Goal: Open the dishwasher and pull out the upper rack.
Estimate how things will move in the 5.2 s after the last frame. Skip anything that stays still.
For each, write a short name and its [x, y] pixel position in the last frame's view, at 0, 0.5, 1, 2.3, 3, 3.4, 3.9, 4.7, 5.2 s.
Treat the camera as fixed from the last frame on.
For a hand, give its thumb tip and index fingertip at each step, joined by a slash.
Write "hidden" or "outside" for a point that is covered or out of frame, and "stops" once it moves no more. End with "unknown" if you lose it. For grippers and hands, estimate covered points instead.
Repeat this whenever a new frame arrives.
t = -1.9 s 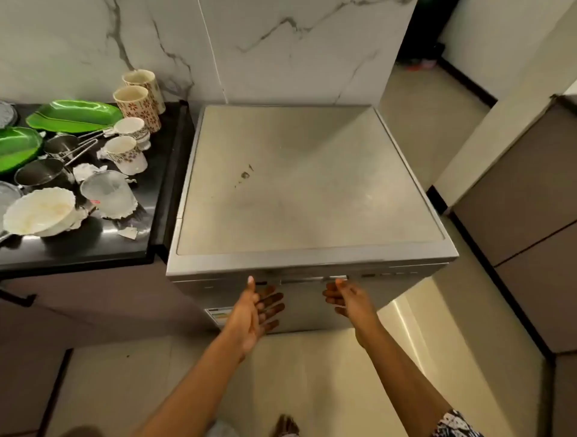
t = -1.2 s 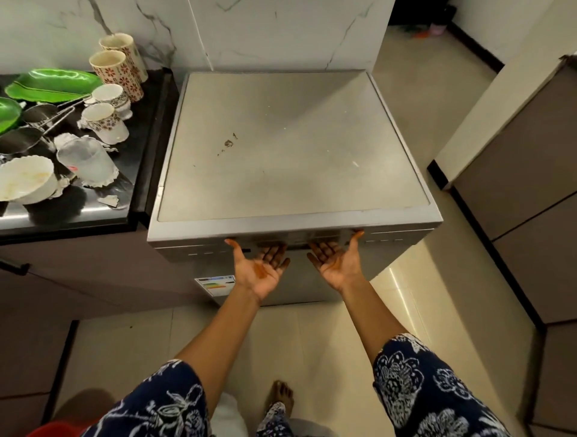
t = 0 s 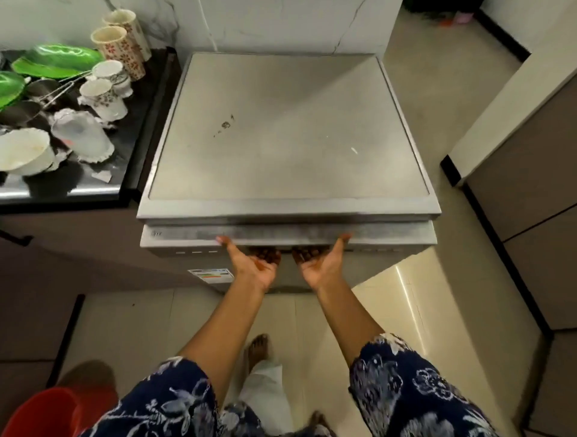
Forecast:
steel dishwasher door: [288, 266] [287, 290] [287, 283] [287, 354] [284, 335] [284, 331] [286, 352] stops
upper wire dishwasher rack: hidden [289, 232] [289, 232] [289, 232] [289, 232] [289, 232] [289, 232] [290, 218] [286, 243]
left hand: [223, 234]/[262, 235] [248, 301]/[254, 310] [285, 305]/[258, 267] outside outside outside [281, 396]/[278, 370] [278, 251]/[267, 232] [276, 290]/[265, 271]
right hand: [344, 228]/[309, 229] [322, 303]/[322, 318] [309, 306]/[322, 264] outside outside outside [313, 388]/[314, 363] [311, 248]/[315, 230] [316, 284]/[318, 271]

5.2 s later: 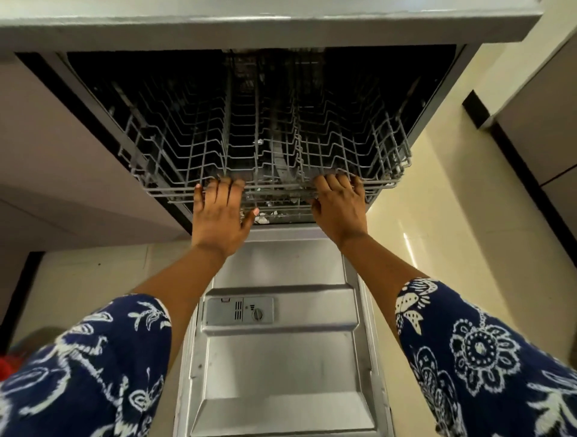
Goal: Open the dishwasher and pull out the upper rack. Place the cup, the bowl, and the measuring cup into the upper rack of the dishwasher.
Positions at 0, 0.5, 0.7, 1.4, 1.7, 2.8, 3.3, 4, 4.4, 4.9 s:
upper wire dishwasher rack: [269, 140] [268, 180] [268, 194] [271, 222] [273, 213] [269, 203] stops
left hand: [255, 209]/[238, 182] [256, 268]/[238, 235] [252, 291]/[236, 263] [244, 332]/[237, 327] [256, 350]/[237, 317] outside outside outside outside outside
right hand: [313, 200]/[316, 182] [314, 253]/[323, 236] [320, 275]/[326, 264] [332, 325]/[338, 320] [325, 348]/[332, 309] outside outside outside outside outside

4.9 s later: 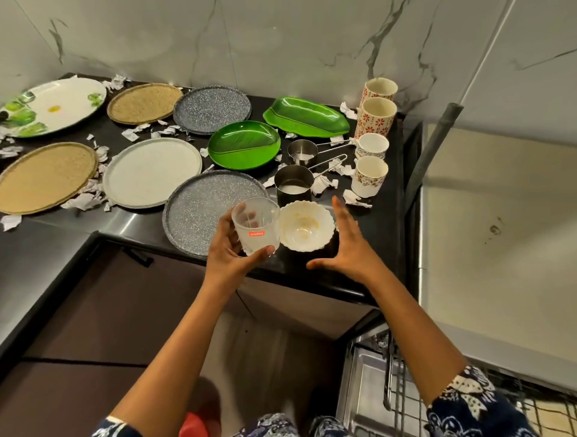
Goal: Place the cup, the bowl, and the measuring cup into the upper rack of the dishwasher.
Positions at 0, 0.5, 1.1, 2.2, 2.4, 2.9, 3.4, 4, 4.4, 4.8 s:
clear cup with red label: [257, 227] [234, 235] [248, 368] outside outside outside outside outside outside outside
white scalloped bowl: [305, 226] [293, 223] [364, 376] outside outside outside outside outside stops
left hand: [274, 252]/[247, 210] [256, 258]/[223, 217] [256, 414]/[250, 335] outside outside outside outside outside outside outside
right hand: [306, 265]/[333, 196] [284, 249]/[309, 198] [338, 406]/[404, 343] outside outside outside outside outside outside outside

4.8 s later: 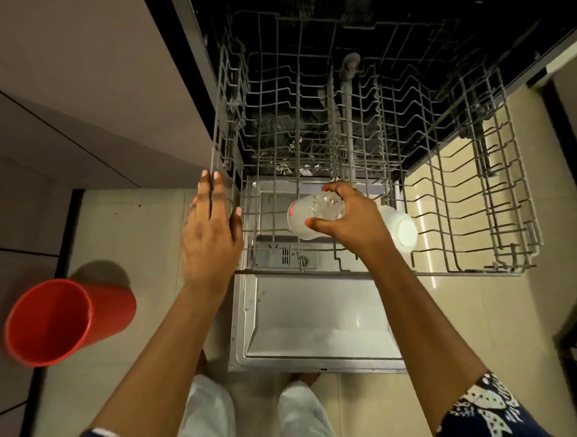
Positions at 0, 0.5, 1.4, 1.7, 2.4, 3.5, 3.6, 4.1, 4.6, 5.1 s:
clear cup with red label: [314, 215] [294, 222] [302, 228] stops
larger steel measuring cup: outside outside outside outside outside outside outside outside [67, 118] [317, 188]
smaller steel measuring cup: outside outside outside outside outside outside outside outside [271, 122] [485, 140]
left hand: [234, 208]/[214, 177] [237, 212]/[212, 177] [37, 83]/[6, 31] outside outside outside unknown
right hand: [306, 222]/[323, 187] [288, 230]/[300, 192] [144, 74]/[156, 50] outside outside outside outside outside [267, 185]/[302, 74] [458, 174]/[479, 108]

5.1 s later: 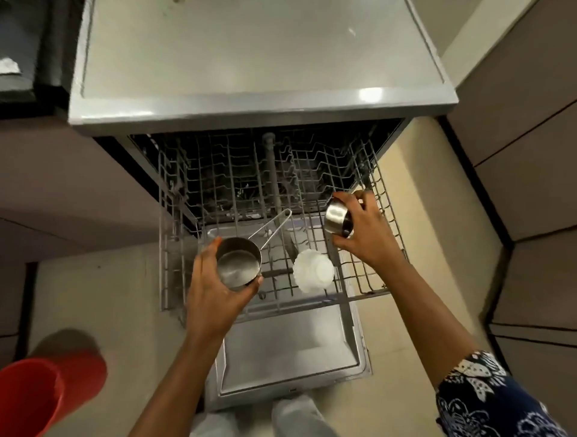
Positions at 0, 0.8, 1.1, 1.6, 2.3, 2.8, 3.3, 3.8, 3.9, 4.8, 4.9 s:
larger steel measuring cup: [237, 262] [226, 257] [222, 255] [229, 250] [233, 246] [240, 246] [246, 244] [273, 238] [280, 230] [298, 182] [297, 184]
smaller steel measuring cup: [339, 217] [326, 217] [305, 223] [312, 233] [311, 203] [301, 225] stops
left hand: [264, 279]/[223, 238] [256, 269]/[211, 232] [249, 269]/[209, 233] [254, 264]/[217, 228] [259, 259]/[220, 223] [264, 261]/[227, 225] [272, 261]/[238, 222] [295, 258]/[265, 212] [303, 245]/[272, 207] [298, 180]/[291, 182] [301, 185]/[287, 183]
right hand: [333, 236]/[338, 192] [309, 223]/[338, 209] [288, 223]/[321, 215] [335, 222]/[326, 200] [313, 225]/[311, 184] [300, 241]/[307, 208] [298, 240]/[313, 204] [334, 218]/[330, 191] [331, 218]/[324, 197] [348, 178]/[344, 179] [349, 182]/[345, 182]

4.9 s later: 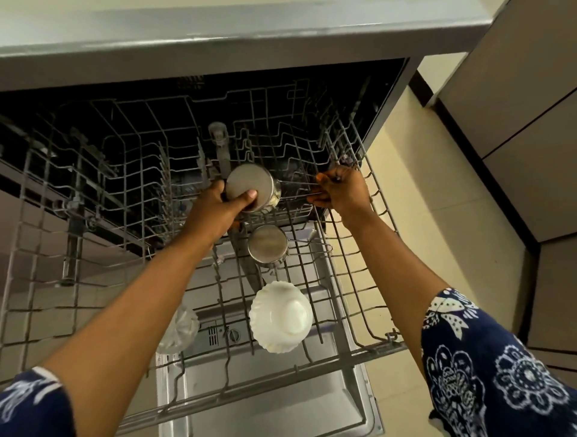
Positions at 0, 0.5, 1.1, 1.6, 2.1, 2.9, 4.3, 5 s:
larger steel measuring cup: [252, 188] [254, 200] [259, 198] [256, 198] [248, 199] [248, 199] [267, 196] [264, 195]
left hand: [255, 189]/[240, 188] [260, 202]/[240, 193] [270, 213]/[240, 174] [268, 214]/[237, 175] [216, 236]/[197, 202] [160, 230]/[161, 200] [270, 221]/[247, 173] [256, 268]/[251, 242]
right hand: [327, 180]/[321, 181] [310, 189]/[310, 189] [322, 194]/[312, 190] [322, 191]/[308, 193] [317, 221]/[307, 204] [237, 222]/[240, 212] [330, 196]/[330, 192] [344, 285]/[339, 242]

